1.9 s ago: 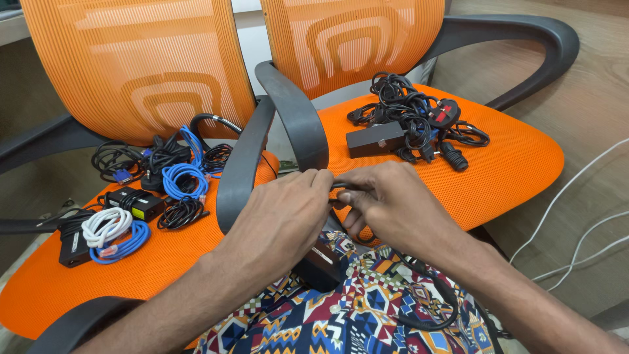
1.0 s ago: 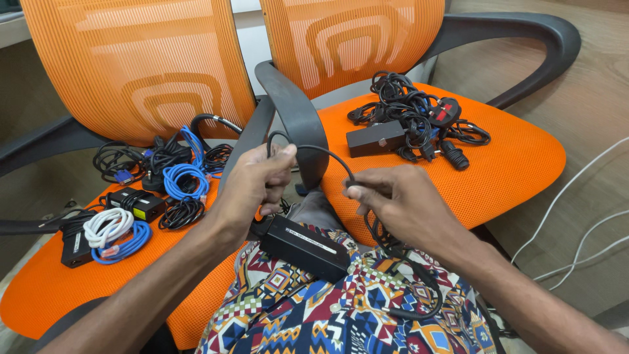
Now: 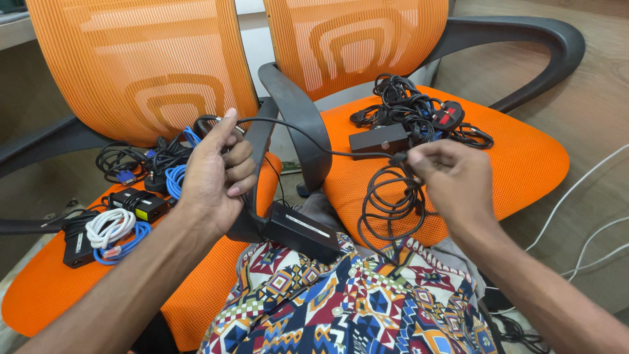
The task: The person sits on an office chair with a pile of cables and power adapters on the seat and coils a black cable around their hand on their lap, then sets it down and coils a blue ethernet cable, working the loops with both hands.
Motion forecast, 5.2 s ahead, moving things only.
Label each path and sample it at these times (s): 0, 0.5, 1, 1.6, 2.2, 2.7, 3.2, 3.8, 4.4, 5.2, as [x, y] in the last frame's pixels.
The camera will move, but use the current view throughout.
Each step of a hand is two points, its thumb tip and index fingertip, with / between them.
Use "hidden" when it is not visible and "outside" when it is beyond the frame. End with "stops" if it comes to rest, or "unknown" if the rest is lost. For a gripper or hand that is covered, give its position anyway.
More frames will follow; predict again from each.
black power adapter with cable: [305, 231] [308, 225] [301, 226] [286, 212] [303, 220] [294, 212] [297, 189] [302, 215] [282, 188] [285, 186]
left hand: [227, 109]/[227, 140] [284, 145]/[261, 172] [334, 160]/[309, 172] [251, 137]/[265, 162] [235, 129]/[257, 150] [275, 152]/[294, 180] [319, 178]/[314, 209] [302, 168]/[308, 199] [302, 168]/[309, 201] [301, 169]/[333, 195]
right hand: [413, 156]/[411, 155] [353, 181]/[344, 185] [317, 216]/[325, 215] [304, 233]/[321, 243] [340, 213]/[335, 220] [320, 223]/[322, 238] [312, 224]/[310, 244] [322, 223]/[338, 240] [311, 218]/[315, 222] [305, 228]/[302, 216]

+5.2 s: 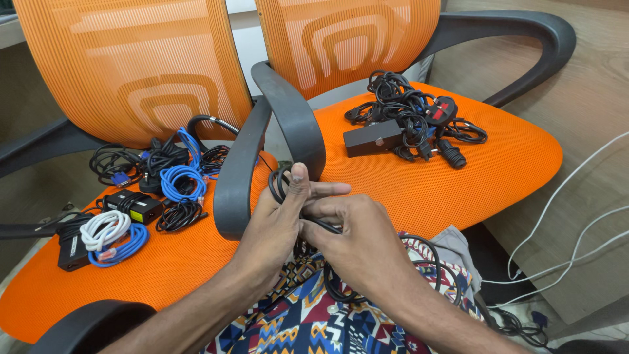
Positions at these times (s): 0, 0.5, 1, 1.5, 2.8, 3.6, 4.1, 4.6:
black power adapter with cable: [281, 185] [288, 186] [337, 192] [325, 181] [342, 204] [352, 215] [345, 224] [337, 211]
left hand: [297, 168]/[329, 193] [312, 166]/[331, 203] [354, 217]/[357, 202] [329, 194]/[308, 213] [337, 220]/[313, 230] [337, 201]/[335, 218] [327, 206]/[325, 210] [312, 170]/[319, 187]
right hand: [302, 227]/[298, 215] [303, 224]/[295, 220] [339, 179]/[334, 197] [333, 176]/[330, 193] [366, 169]/[334, 180] [367, 166]/[353, 169] [369, 198]/[353, 185] [366, 167]/[359, 182]

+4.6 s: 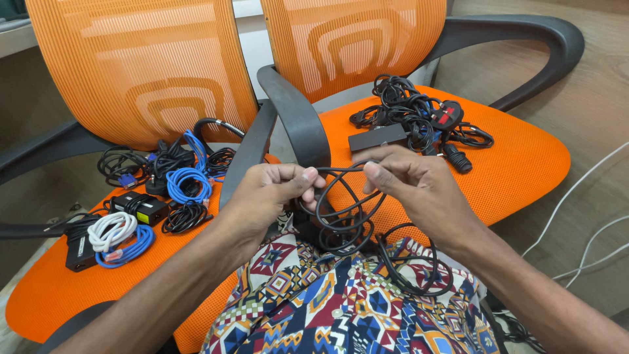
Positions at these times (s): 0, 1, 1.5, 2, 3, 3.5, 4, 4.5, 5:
left hand: [314, 171]/[321, 187] [322, 195]/[318, 185] [316, 196]/[322, 191] [312, 194]/[322, 179] [325, 198]/[325, 197] [322, 211]/[321, 203] [319, 210]/[318, 205] [359, 235]/[360, 205] [351, 222]/[349, 214]
right hand: [368, 167]/[362, 182] [372, 163]/[359, 168] [382, 157]/[365, 152] [347, 180]/[341, 209] [381, 156]/[375, 142] [376, 192]/[376, 178] [383, 177]/[371, 166] [366, 213]/[338, 196] [364, 221]/[334, 198]

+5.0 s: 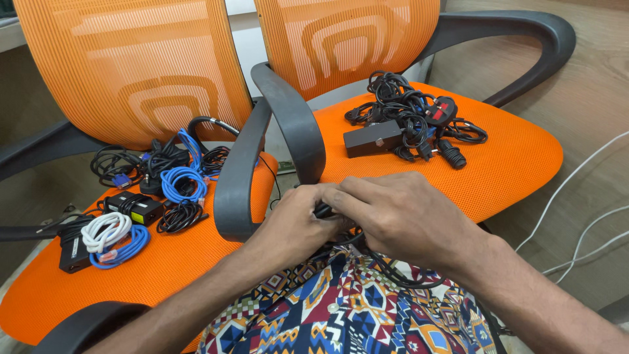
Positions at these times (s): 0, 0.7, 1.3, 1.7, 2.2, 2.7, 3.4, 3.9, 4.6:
black power adapter with cable: [324, 210] [322, 211] [322, 216] [303, 250] [344, 211] [329, 202] [308, 211] [304, 211] [262, 188]
left hand: [347, 221]/[346, 213] [349, 223]/[348, 220] [352, 231]/[338, 240] [332, 201]/[344, 230] [350, 205]/[337, 234] [322, 192]/[324, 218] [285, 170]/[302, 190] [268, 165]/[286, 181] [247, 142]/[270, 160]
right hand: [360, 219]/[330, 197] [351, 218]/[330, 197] [354, 221]/[327, 204] [362, 218]/[337, 202] [378, 210]/[349, 194] [357, 199]/[364, 188] [365, 172]/[362, 179] [383, 189]/[402, 203] [425, 160]/[418, 151]

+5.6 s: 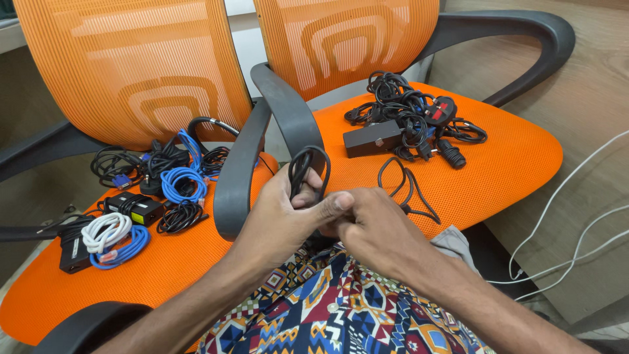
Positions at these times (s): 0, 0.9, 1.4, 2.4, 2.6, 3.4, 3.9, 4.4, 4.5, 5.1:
black power adapter with cable: [303, 175] [281, 200] [297, 215] [298, 182] [300, 206] [318, 200] [247, 203] [218, 185] [218, 184] [255, 193]
left hand: [346, 193]/[318, 190] [250, 140]/[259, 163] [242, 144]/[249, 163] [308, 176]/[306, 204] [300, 170]/[293, 197] [340, 205]/[315, 232] [243, 124]/[254, 154] [190, 116]/[202, 137] [186, 119]/[198, 138] [261, 139]/[264, 169]
right hand: [337, 219]/[338, 226] [332, 203]/[332, 232] [343, 219]/[355, 228] [310, 223]/[321, 220] [324, 220]/[339, 234] [357, 173]/[348, 182] [375, 178]/[369, 173] [465, 139]/[455, 142] [480, 144]/[471, 142] [362, 166]/[360, 150]

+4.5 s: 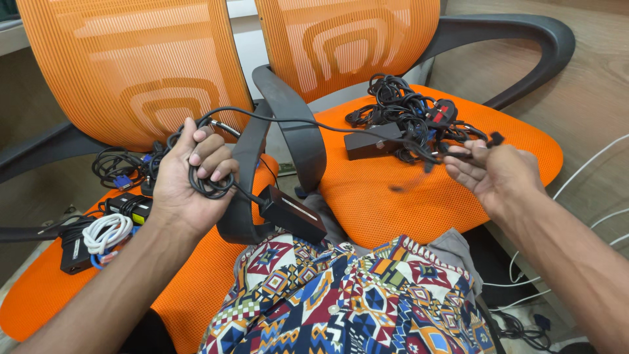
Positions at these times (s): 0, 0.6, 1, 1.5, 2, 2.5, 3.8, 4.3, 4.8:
black power adapter with cable: [216, 184] [254, 193] [266, 165] [267, 162] [280, 172] [250, 182] [295, 180] [269, 170] [260, 171]
left hand: [184, 119]/[196, 138] [259, 138]/[262, 169] [296, 144]/[275, 177] [288, 144]/[302, 174] [309, 164]/[328, 173] [238, 124]/[246, 146] [314, 171]/[314, 215] [302, 171]/[289, 191] [285, 160]/[308, 172]
right hand: [478, 144]/[469, 143] [361, 166]/[359, 150] [340, 172]/[328, 179] [331, 190]/[333, 190] [338, 214]/[329, 203] [309, 217]/[321, 221] [324, 199]/[322, 193] [329, 169]/[328, 178] [340, 174]/[343, 190]

